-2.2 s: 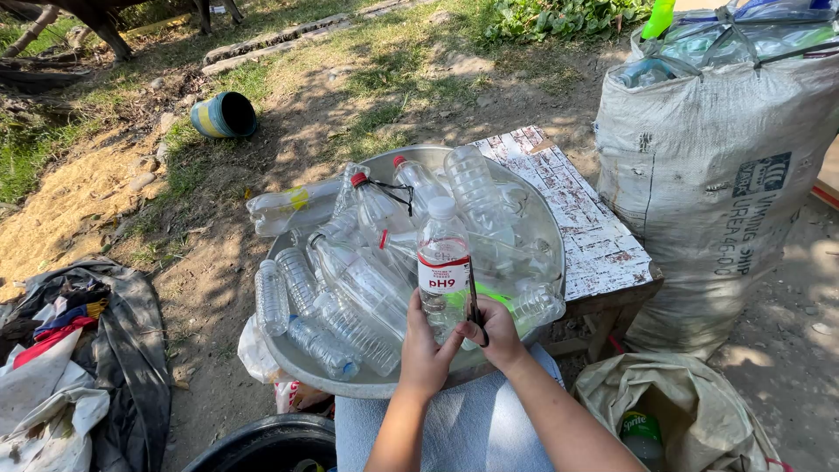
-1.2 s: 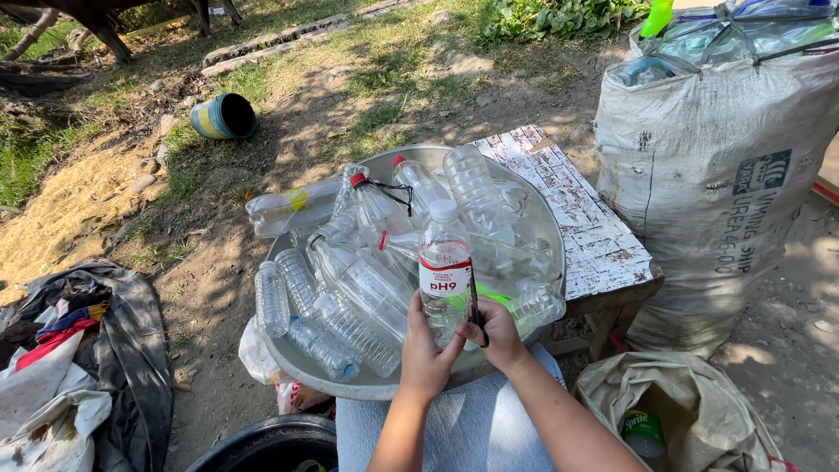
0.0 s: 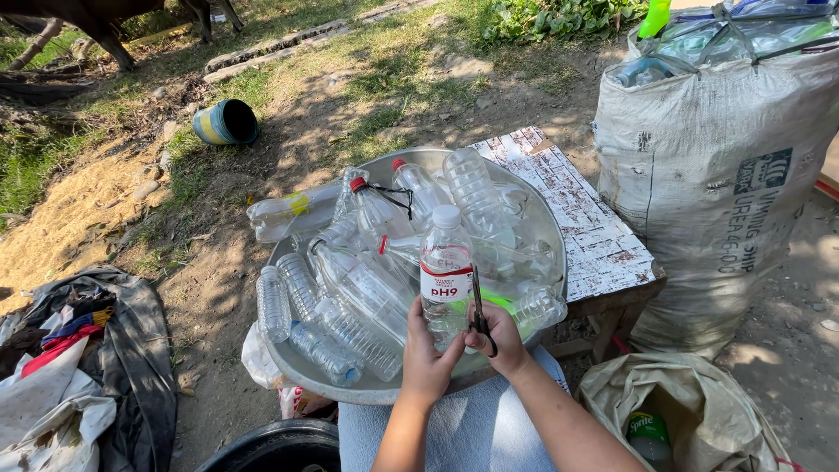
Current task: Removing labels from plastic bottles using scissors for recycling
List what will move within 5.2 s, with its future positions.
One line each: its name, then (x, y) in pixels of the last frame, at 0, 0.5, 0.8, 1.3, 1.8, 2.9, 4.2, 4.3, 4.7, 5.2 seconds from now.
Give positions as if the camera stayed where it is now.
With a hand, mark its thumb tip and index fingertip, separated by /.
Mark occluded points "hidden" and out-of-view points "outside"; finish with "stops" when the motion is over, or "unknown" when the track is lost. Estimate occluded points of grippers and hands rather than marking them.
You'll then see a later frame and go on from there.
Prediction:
black-handled scissors: (480, 316) (479, 315) (479, 313) (480, 313) (480, 313) (496, 299) (501, 307) (495, 311) (497, 305) (497, 301)
clear bottle with white cap: (446, 273) (448, 273) (449, 272) (449, 273) (450, 273) (428, 266) (412, 267) (416, 267) (406, 276) (387, 276)
red and white pH9 label: (446, 285) (446, 285) (448, 284) (447, 285) (448, 285) (424, 296) (416, 294) (416, 300) (395, 315) (373, 311)
left hand: (464, 338)/(422, 296) (466, 337)/(421, 296) (466, 338)/(420, 296) (466, 337)/(421, 296) (465, 337)/(421, 296) (459, 334)/(417, 295) (442, 323)/(412, 289) (444, 326)/(411, 290) (428, 323)/(408, 286) (399, 308)/(398, 293)
right hand: (465, 341)/(480, 335) (462, 337)/(480, 335) (463, 334)/(480, 333) (464, 333)/(480, 334) (461, 330)/(478, 335) (464, 318)/(467, 312) (461, 317)/(481, 290) (454, 325)/(475, 291) (455, 326)/(473, 287) (460, 314)/(468, 287)

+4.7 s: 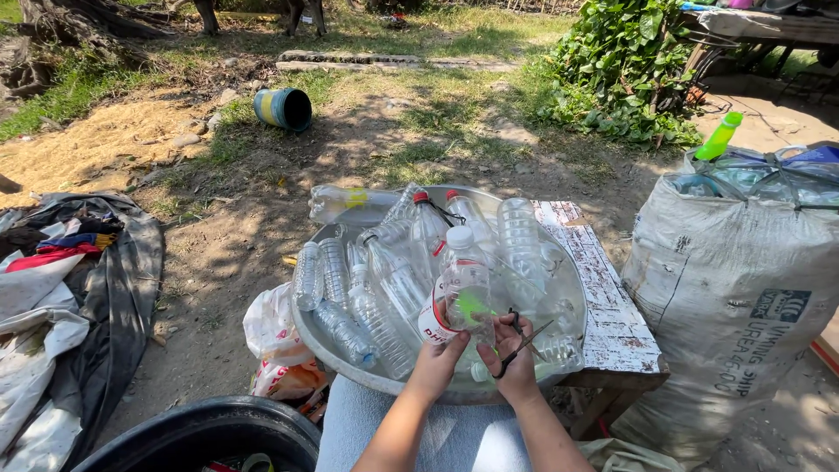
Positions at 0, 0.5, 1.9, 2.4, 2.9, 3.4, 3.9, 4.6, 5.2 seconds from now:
black-handled scissors: (523, 342) (525, 338) (498, 353) (507, 343) (512, 337) stops
clear bottle with white cap: (463, 286) (443, 281) (478, 290) stops
red and white pH9 label: (437, 319) (411, 311) (439, 332) (451, 334) (446, 333) (440, 329) (438, 328) (432, 328) (430, 328)
left hand: (466, 334)/(454, 297) (437, 315)/(438, 303) (461, 302)/(456, 289) (454, 322)/(457, 320) (450, 318)/(457, 318) (440, 315)/(450, 318) (436, 320)/(446, 319) (437, 318)/(443, 317) (432, 319)/(436, 318)
right hand: (480, 349)/(504, 320) (489, 339)/(501, 318) (461, 358)/(500, 328) (472, 347)/(500, 326) (478, 340)/(499, 328) (481, 341)/(501, 328) stops

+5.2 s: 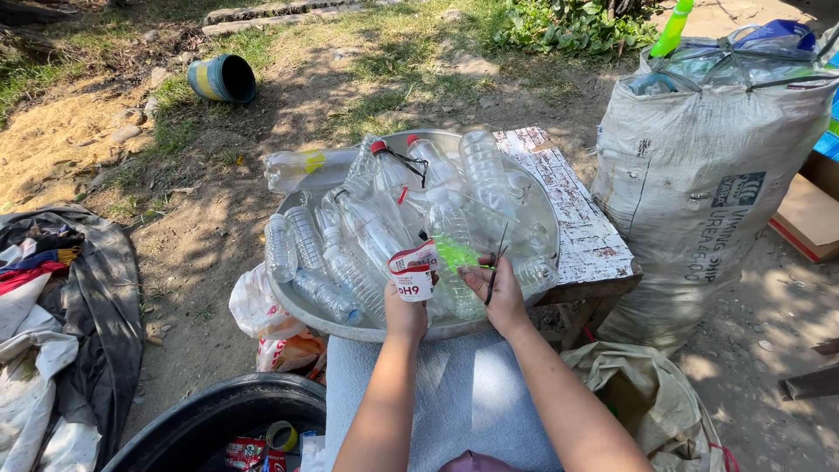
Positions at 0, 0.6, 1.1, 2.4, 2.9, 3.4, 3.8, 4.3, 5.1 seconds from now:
red and white pH9 label: (412, 274) (403, 274) (400, 274) (411, 285) (411, 285) stops
left hand: (412, 266)/(416, 264) (413, 264)/(415, 262) (441, 268)/(435, 263) (418, 264)/(415, 262) (417, 264)/(414, 261) (414, 263)/(413, 264) (446, 274)/(426, 263) (428, 264)/(423, 261) (425, 269)/(419, 263)

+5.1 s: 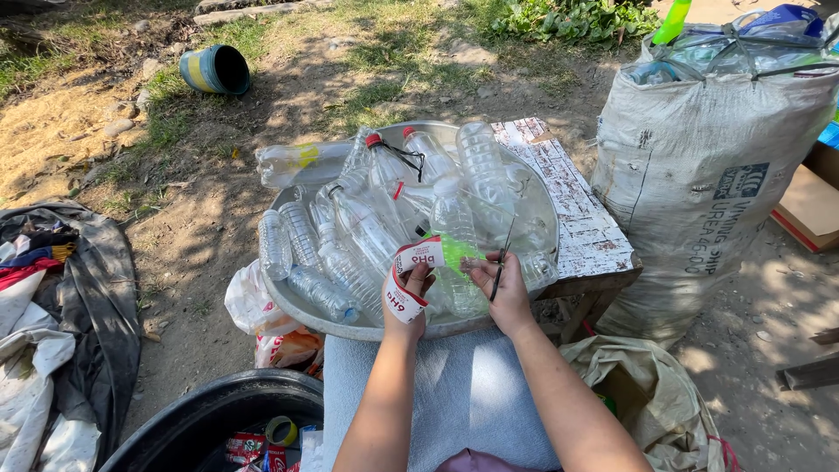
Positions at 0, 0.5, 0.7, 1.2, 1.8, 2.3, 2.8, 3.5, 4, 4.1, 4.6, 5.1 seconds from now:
red and white pH9 label: (405, 281) (408, 275) (407, 274) (389, 263) (388, 265) (389, 264) (399, 286) (388, 266) (386, 270) (386, 271) (392, 277) (391, 278)
left hand: (425, 262)/(419, 256) (424, 262)/(414, 254) (423, 262)/(413, 254) (420, 264)/(423, 264) (421, 264)/(423, 266) (432, 266)/(425, 262) (444, 270)/(434, 268) (432, 271)/(428, 271) stops

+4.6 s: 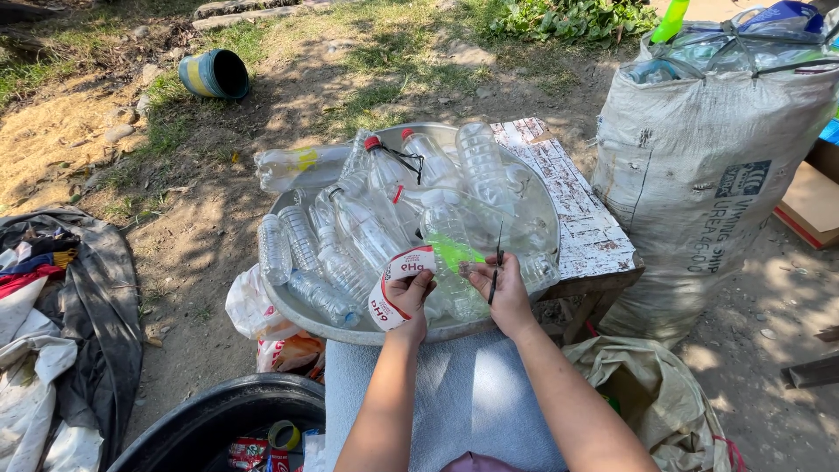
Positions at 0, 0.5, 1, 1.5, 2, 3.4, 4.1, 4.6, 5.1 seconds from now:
red and white pH9 label: (391, 277) (389, 278) (389, 278) (389, 278) (389, 277) (452, 293) (405, 295) stops

